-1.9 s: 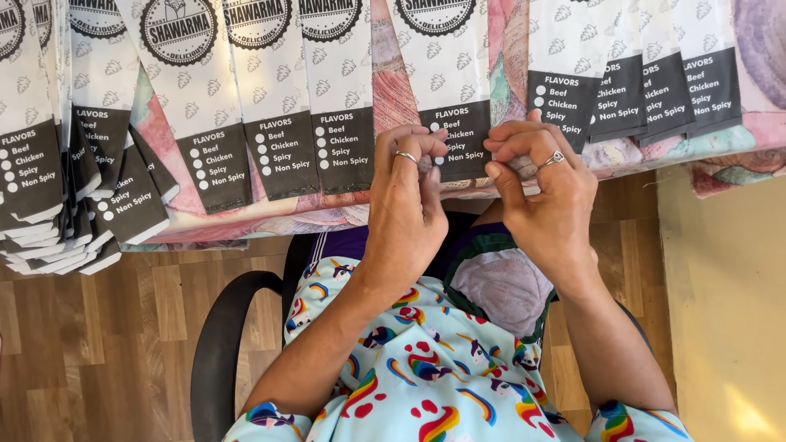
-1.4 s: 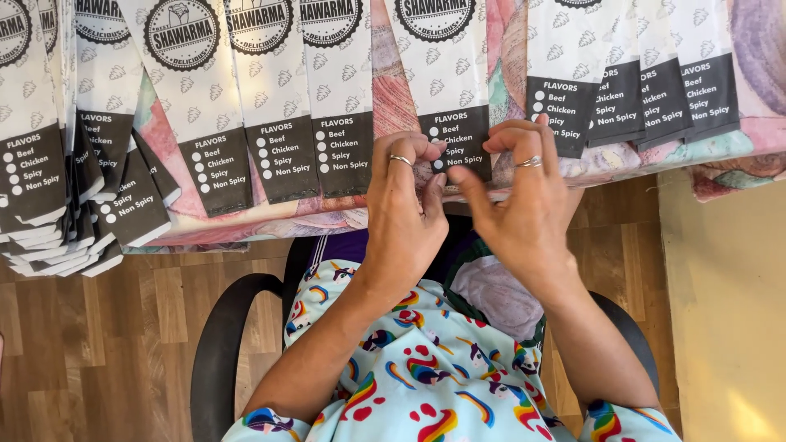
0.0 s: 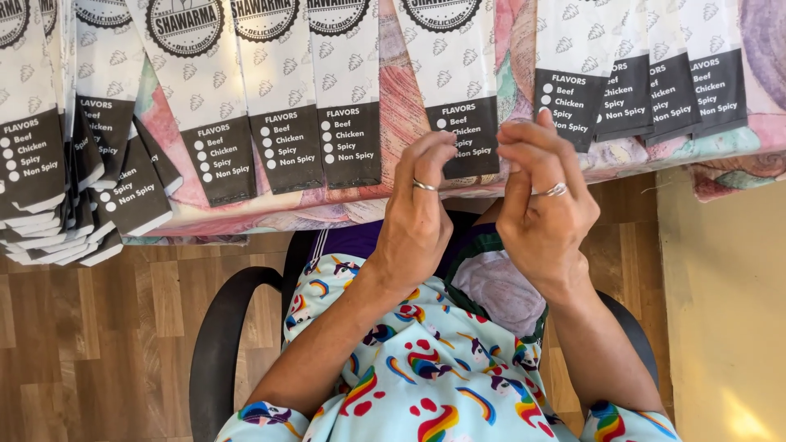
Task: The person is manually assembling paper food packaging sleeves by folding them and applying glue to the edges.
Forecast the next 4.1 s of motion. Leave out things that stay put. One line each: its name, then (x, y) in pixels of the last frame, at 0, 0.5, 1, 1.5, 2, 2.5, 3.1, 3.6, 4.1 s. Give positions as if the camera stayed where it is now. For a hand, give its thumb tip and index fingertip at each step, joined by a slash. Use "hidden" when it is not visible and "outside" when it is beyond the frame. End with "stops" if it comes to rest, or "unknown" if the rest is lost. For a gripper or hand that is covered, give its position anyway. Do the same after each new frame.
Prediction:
shawarma paper sleeve: (454, 76) (559, 51) (544, 44) stops
shawarma paper sleeve: (346, 81) (385, 63) (414, 72) (414, 75) (416, 78) (416, 79) (408, 74) (477, 61) (497, 36)
shawarma paper sleeve: (278, 83) (278, 83) (278, 83) (278, 83) (278, 83) (278, 83) (278, 83) (381, 73) (375, 72)
left hand: (429, 177)/(457, 140) (471, 189)/(429, 123) (417, 185)/(415, 165) (414, 175)/(410, 176) (403, 175)/(401, 166) (404, 167)/(400, 150) (374, 178)/(379, 155) (449, 198)/(423, 132) (376, 190)/(376, 172)
right hand: (510, 151)/(493, 147) (562, 130)/(552, 106) (457, 187)/(455, 168) (461, 169)/(458, 168) (442, 160)/(462, 146) (469, 153)/(461, 150) (475, 150)/(457, 149) (487, 158)/(484, 122) (412, 187)/(413, 171)

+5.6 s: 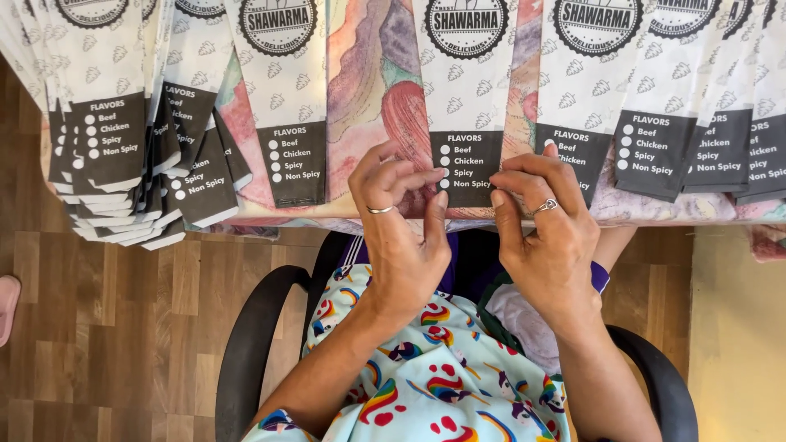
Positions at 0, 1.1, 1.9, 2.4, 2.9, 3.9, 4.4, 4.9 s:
shawarma paper sleeve: (465, 96) (550, 80) (560, 76) stops
shawarma paper sleeve: (286, 93) (434, 79) (444, 90) (445, 92) (444, 92) (442, 87) (446, 85) (450, 67)
left hand: (435, 191)/(415, 169) (526, 208)/(471, 131) (424, 210)/(425, 205) (429, 193)/(419, 205) (412, 190)/(407, 172) (414, 188)/(405, 162) (429, 187)/(407, 160) (417, 179)/(421, 159)
right hand: (507, 184)/(495, 180) (552, 188)/(561, 144) (471, 214)/(471, 206) (469, 193)/(471, 203) (480, 195)/(471, 199) (454, 186)/(469, 174) (478, 187)/(471, 180) (532, 166)/(544, 145)

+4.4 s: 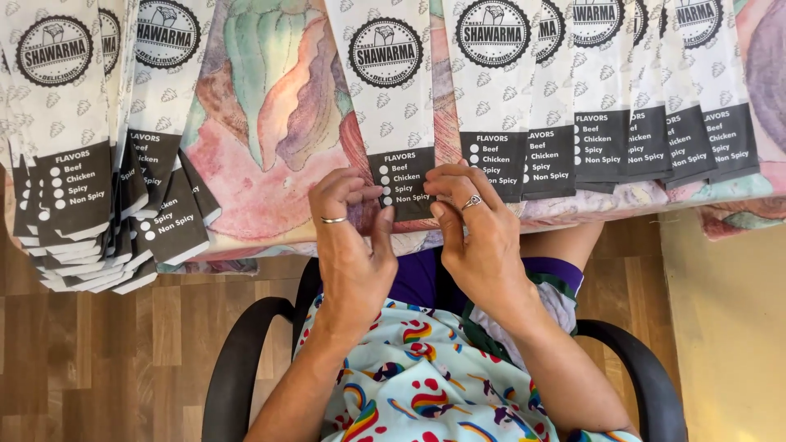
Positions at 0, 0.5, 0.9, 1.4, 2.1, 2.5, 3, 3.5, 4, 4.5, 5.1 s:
shawarma paper sleeve: (393, 110) (400, 92) (454, 63) hidden hidden hidden hidden hidden hidden hidden hidden
stack of folded shawarma sleeves: (685, 86) (685, 86) (575, 88) (547, 74) (528, 71) (518, 61) (502, 63) (524, 88) (505, 114) (534, 124) (520, 144)
left hand: (390, 205)/(364, 182) (376, 198)/(377, 179) (517, 154)/(454, 81) (589, 82)/(539, 56) (529, 41)/(533, 32) (497, 52)/(462, 79) (470, 57)/(473, 57) (445, 103)/(395, 23) (457, 91)/(421, 25) (489, 131)/(451, 15) (501, 125)/(465, 17)
right hand: (435, 199)/(427, 193) (479, 175)/(485, 155) (635, 86)/(721, 37) (567, 103)/(637, 35) (710, 32)/(702, 16) (706, 120)/(720, 90) (622, 169)/(761, 77) (647, 159)/(735, 94) (705, 109)/(727, 91) (714, 137)/outside (724, 168)/(759, 157)

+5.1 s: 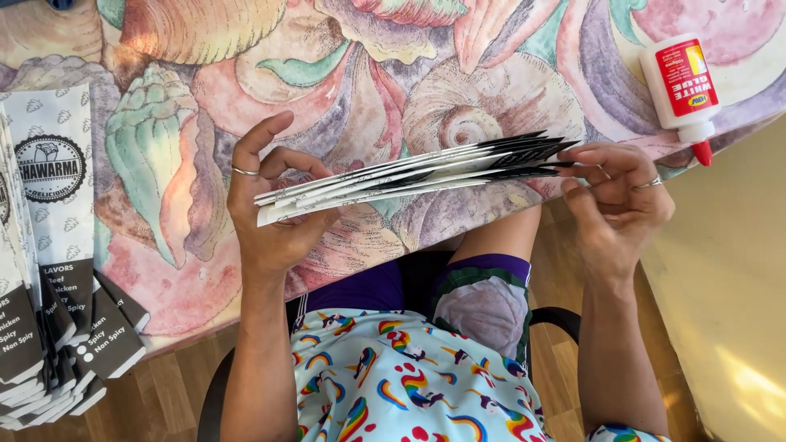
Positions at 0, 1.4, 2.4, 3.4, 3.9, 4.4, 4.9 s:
stack of folded shawarma sleeves: (408, 177) (405, 180) (406, 181) (402, 186) (400, 189) (429, 234) hidden
left hand: (351, 196)/(287, 117) (350, 196)/(288, 122) (340, 196)/(287, 123) (345, 197)/(291, 126) (338, 193)/(295, 129) (332, 254)/(268, 133) (612, 404)/(533, 386)
right hand: (567, 170)/(586, 160) (550, 178)/(563, 179) (556, 157)/(565, 170) (559, 200)/(559, 106) (524, 176)/(530, 156) (579, 219)/(618, 191) (583, 393)/(597, 368)

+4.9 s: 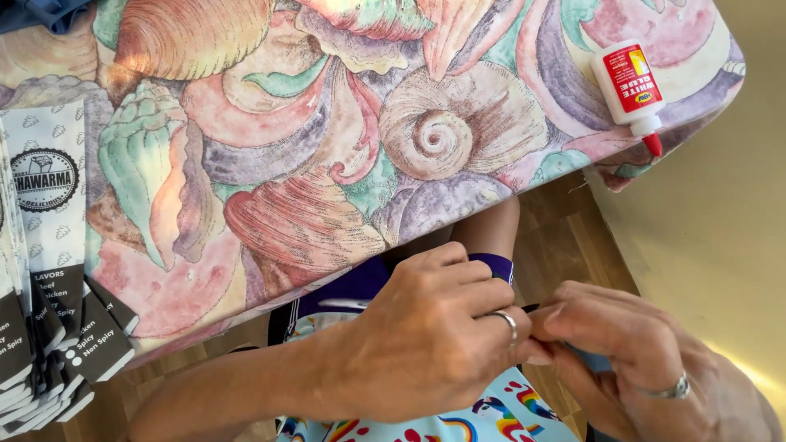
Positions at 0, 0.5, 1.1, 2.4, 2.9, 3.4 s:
stack of folded shawarma sleeves: hidden hidden (393, 330) (322, 213) hidden hidden
left hand: (560, 343)/(494, 338) (423, 293)/(418, 301) (388, 298)/(401, 290) (241, 239)/(188, 199) outside outside
right hand: (541, 344)/(550, 319) (504, 285)/(496, 252) (468, 271)/(441, 281) (448, 174)/(446, 163) unknown

